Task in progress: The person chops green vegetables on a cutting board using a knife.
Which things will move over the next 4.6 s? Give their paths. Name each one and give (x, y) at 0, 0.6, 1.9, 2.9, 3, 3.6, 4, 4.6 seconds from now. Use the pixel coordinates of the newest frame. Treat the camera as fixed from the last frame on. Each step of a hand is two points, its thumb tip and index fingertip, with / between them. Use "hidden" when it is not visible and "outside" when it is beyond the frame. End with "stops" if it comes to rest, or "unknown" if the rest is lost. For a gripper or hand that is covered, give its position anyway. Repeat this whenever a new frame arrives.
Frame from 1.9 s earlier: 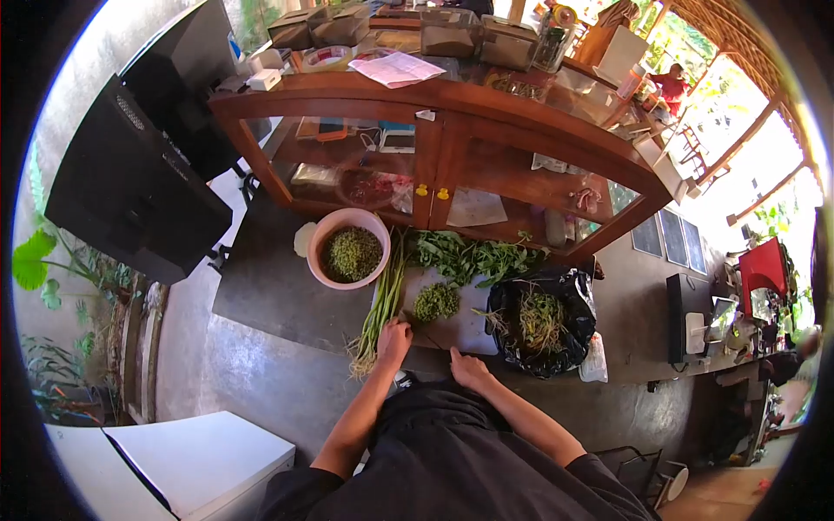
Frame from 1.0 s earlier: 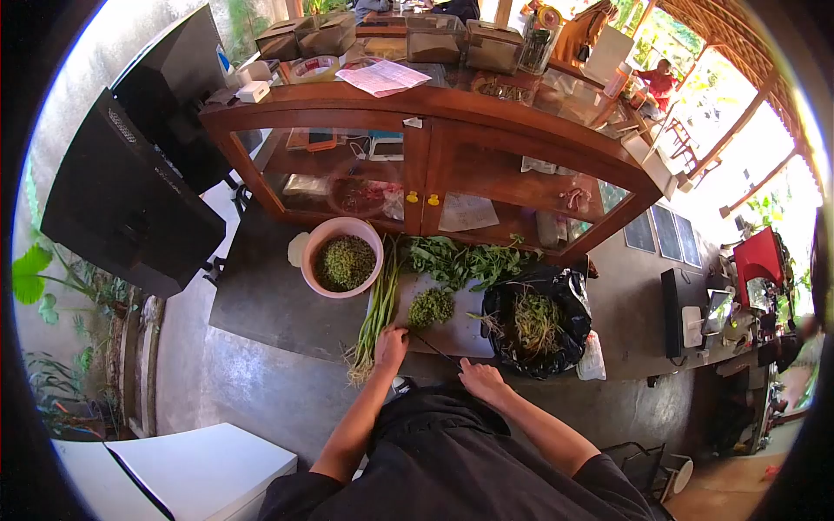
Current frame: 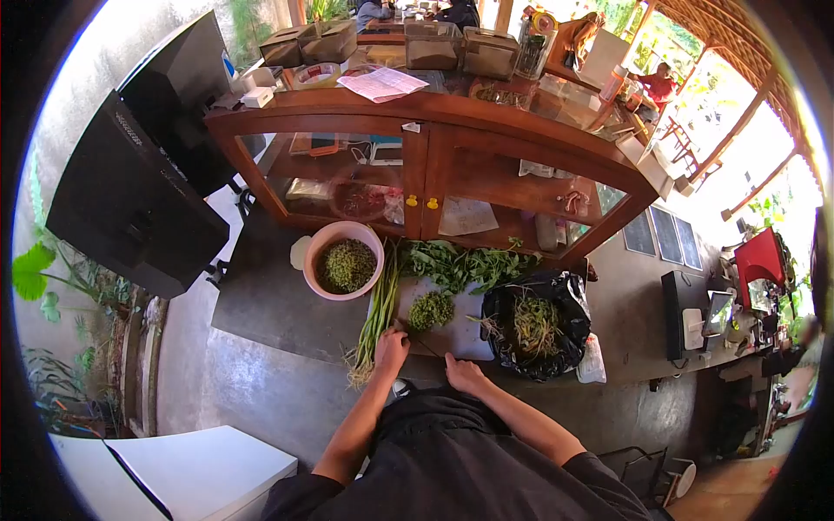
right hand: (448, 367)/(451, 355) (460, 372)/(466, 359) (452, 370)/(456, 357) (459, 372)/(466, 363) (459, 372)/(466, 364) (459, 376)/(465, 368) (462, 372)/(458, 358) (460, 369)/(466, 359)

